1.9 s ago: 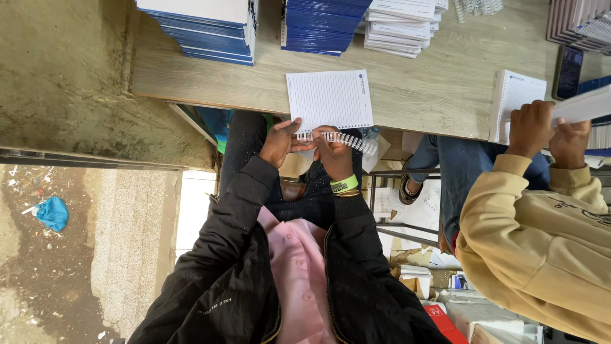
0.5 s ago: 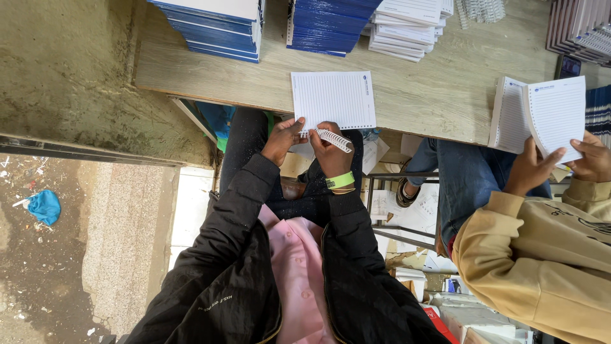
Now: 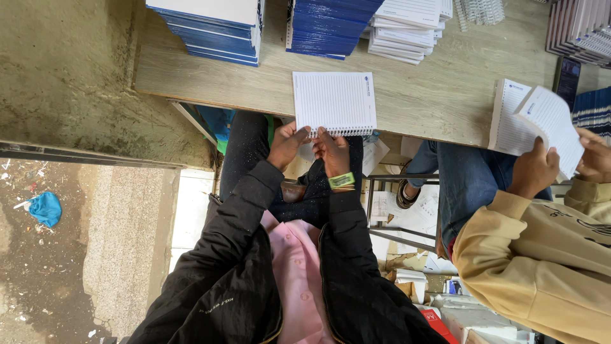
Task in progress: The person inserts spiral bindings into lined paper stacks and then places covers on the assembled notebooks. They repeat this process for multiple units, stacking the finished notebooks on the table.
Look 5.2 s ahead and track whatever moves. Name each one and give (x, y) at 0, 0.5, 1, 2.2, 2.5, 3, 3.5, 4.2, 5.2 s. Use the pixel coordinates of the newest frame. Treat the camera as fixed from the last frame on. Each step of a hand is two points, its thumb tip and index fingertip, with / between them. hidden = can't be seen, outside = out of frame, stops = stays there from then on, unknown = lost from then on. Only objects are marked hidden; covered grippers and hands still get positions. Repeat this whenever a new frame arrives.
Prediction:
lined paper stack: (333, 101) (331, 103) (328, 104) (317, 99) (318, 98) (319, 100) (320, 99) (325, 103) (338, 134)
white spiral binding: (338, 132) (338, 134) (336, 134) (316, 131) (318, 130) (318, 131) (320, 130) (331, 133) (379, 152)
left hand: (310, 125)/(313, 126) (313, 133)/(309, 138) (309, 132)/(305, 138) (316, 125)/(314, 135) (318, 127)/(315, 135) (319, 119)/(315, 133) (315, 122)/(310, 141) (301, 107)/(290, 114) (311, 117)/(319, 114)
right hand: (320, 126)/(321, 137) (327, 123)/(320, 135) (313, 133)/(310, 138) (346, 125)/(342, 135) (350, 132)/(346, 137) (354, 125)/(346, 136) (345, 124)/(335, 132) (372, 113)/(362, 113) (374, 134)/(370, 124)

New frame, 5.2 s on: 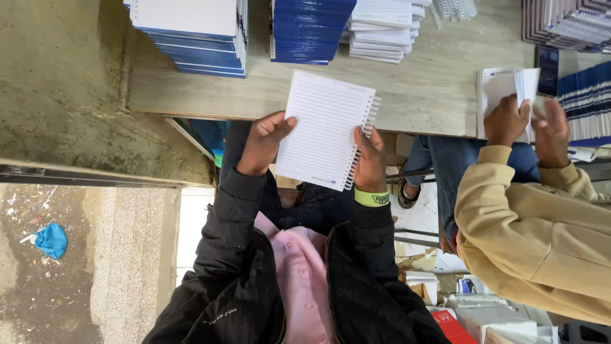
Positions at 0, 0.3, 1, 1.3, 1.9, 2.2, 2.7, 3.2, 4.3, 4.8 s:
lined paper stack: (325, 131) (313, 126) (363, 77) (309, 101) (309, 101) (309, 101) (309, 101) (309, 102) (288, 107) (287, 107)
white spiral binding: (363, 141) (350, 136) (319, 132) (304, 129) (304, 129) (304, 129) (304, 129) (318, 135) (320, 110) (317, 114)
white-faced back cover: (184, 15) (184, 15) (184, 15) outside outside (328, 59) (354, 68) (378, 99) (359, 113) (347, 118)
blue printed front cover: hidden hidden outside outside outside (369, 59) hidden hidden hidden hidden
left hand: (296, 116)/(305, 114) (288, 111)/(295, 114) (240, 87)/(233, 95) (203, 47)/(195, 1) (215, 36)/(242, 18) (313, 117)/(329, 110) (333, 62)/(335, 42) (290, 125)/(289, 148) (316, 141)/(313, 144) (314, 139)/(309, 144)
right hand: (359, 128)/(354, 119) (352, 123)/(347, 116) (334, 132)/(333, 100) (311, 107)/(312, 81) (325, 54)/(325, 38) (356, 93)/(358, 72) (372, 82)/(373, 71) (373, 118)/(385, 107) (370, 128)/(373, 121) (358, 126)/(359, 128)

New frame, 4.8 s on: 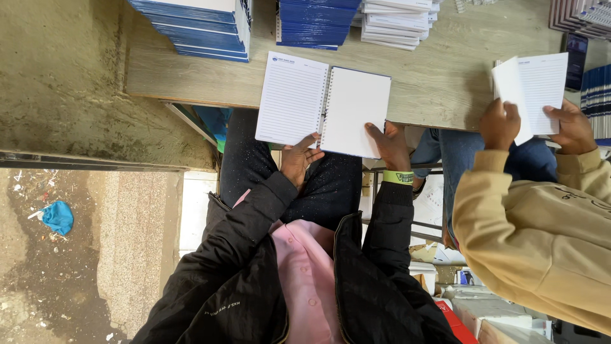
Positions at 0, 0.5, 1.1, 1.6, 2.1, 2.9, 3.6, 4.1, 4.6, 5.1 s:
lined paper stack: (292, 99) (348, 104) (337, 131) (386, 146) hidden hidden hidden hidden hidden hidden
white spiral binding: (324, 108) (361, 136) (341, 163) hidden hidden hidden hidden hidden hidden hidden
white-faced back cover: (355, 113) (401, 79) hidden hidden hidden hidden hidden hidden hidden hidden
lined paper stack: hidden hidden outside outside outside outside (320, 148) (352, 85) (334, 127) (342, 89)
left hand: (319, 134)/(314, 138) (329, 166)/(340, 169) (315, 159)/(305, 142) (302, 81)/(303, 77) (302, 88)/(304, 87) (307, 98)/(307, 103) (309, 147)/(311, 137) (311, 94)/(317, 86) (307, 119)/(273, 80) (315, 85)/(312, 76)
right hand: (366, 122)/(367, 124) (361, 129)/(357, 101) (398, 160)/(370, 138) (402, 179)/(396, 168) outside outside (341, 147)/(335, 138) (358, 101)/(361, 91) (361, 133)/(362, 121) (364, 99)/(366, 89)

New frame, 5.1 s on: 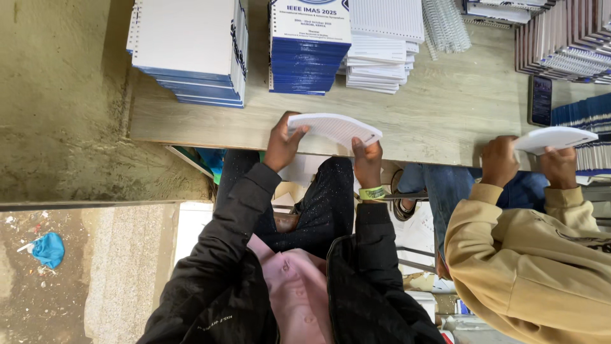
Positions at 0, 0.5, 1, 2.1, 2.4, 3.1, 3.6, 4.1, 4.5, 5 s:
lined paper stack: (334, 129) (331, 119) (323, 116) (333, 114) (330, 116) (326, 132) (335, 130) (332, 131) (310, 150) (311, 148)
white spiral binding: hidden hidden hidden (476, 54) (410, 107) (410, 107) (410, 107) (410, 107) (410, 107) (414, 94)
white spiral binding: hidden hidden hidden (494, 15) (449, 100) stops
left hand: (309, 126)/(306, 118) (301, 128)/(300, 122) (296, 126)/(295, 120) (309, 124)/(300, 132) (305, 127)/(297, 136) (297, 138)/(300, 135) (307, 126)/(304, 121) (307, 132)/(306, 129) (289, 161)/(289, 157) (290, 159)/(289, 158)
right hand: (355, 138)/(356, 129) (446, 44)/(442, 31) (425, 36)/(428, 24) (461, 71)/(468, 68) (470, 114)/(487, 115) (355, 135)/(351, 130) (368, 132)/(368, 127) (361, 142)/(360, 129) (422, 103)/(443, 94) (413, 109)/(421, 109)

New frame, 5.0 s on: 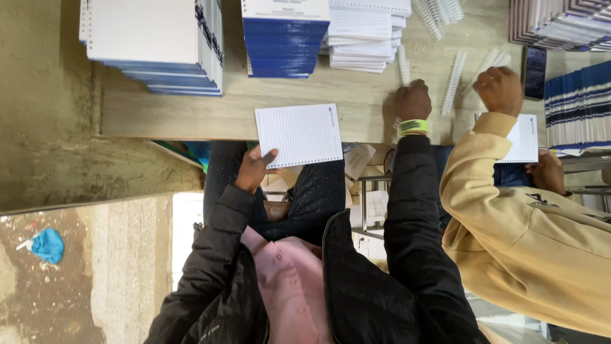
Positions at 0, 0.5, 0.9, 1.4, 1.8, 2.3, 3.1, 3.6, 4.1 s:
white spiral binding: (404, 72) (396, 87) (382, 92) (375, 105) (337, 163) (312, 163) (319, 156) (317, 152) (307, 153)
left hand: (277, 147)/(277, 146) (280, 149)/(279, 147) (280, 150)/(280, 147) (280, 148)/(281, 147) (281, 145)/(283, 143) (284, 145)/(285, 142) (292, 158)/(285, 138) (294, 155)/(292, 157) (291, 149)/(288, 156)
right hand: (404, 87)/(412, 87) (392, 114)/(434, 103) (411, 112)/(421, 99) (391, 113)/(393, 107) (324, 162)/(320, 174) (297, 166)/(296, 178) (300, 156)/(299, 161) (294, 146)/(293, 158) (305, 141)/(298, 154)

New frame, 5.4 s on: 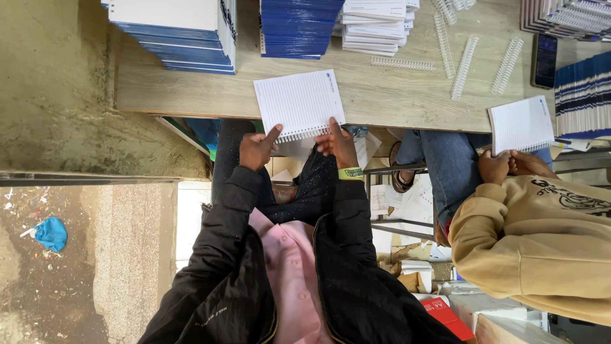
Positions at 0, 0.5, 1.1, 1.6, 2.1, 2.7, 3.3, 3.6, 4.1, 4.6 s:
lined paper stack: (300, 104) (275, 116) (275, 116) (275, 116) (275, 116) (292, 98) (276, 109) (277, 108) (277, 112) (352, 114)
white spiral binding: (305, 134) (294, 132) (294, 132) (294, 132) (294, 132) (307, 128) (311, 112) (311, 113) (311, 118) (351, 149)
white-faced back cover: (163, 12) (163, 12) outside (315, 59) (305, 73) (394, 114) (350, 117) (342, 119) (337, 122) (409, 91)
blue printed front cover: outside outside (313, 13) (359, 8) hidden hidden hidden hidden hidden hidden
left hand: (280, 127)/(276, 147) (247, 83)/(242, 106) (199, 31)/(220, 19) (301, 64)/(298, 51) (294, 74)/(284, 62) (286, 126)/(286, 127) (307, 146)/(297, 141) (309, 146)/(300, 143) (309, 146)/(307, 143) (312, 164)/(313, 172)
right hand: (333, 117)/(320, 138) (357, 91)/(331, 81) (330, 75)/(362, 34) (328, 74)/(327, 57) (324, 89)/(329, 77) (398, 126)/(414, 116) (361, 125)/(366, 123) (354, 121)/(358, 123) (349, 127)/(348, 117) (508, 151)/(503, 144)

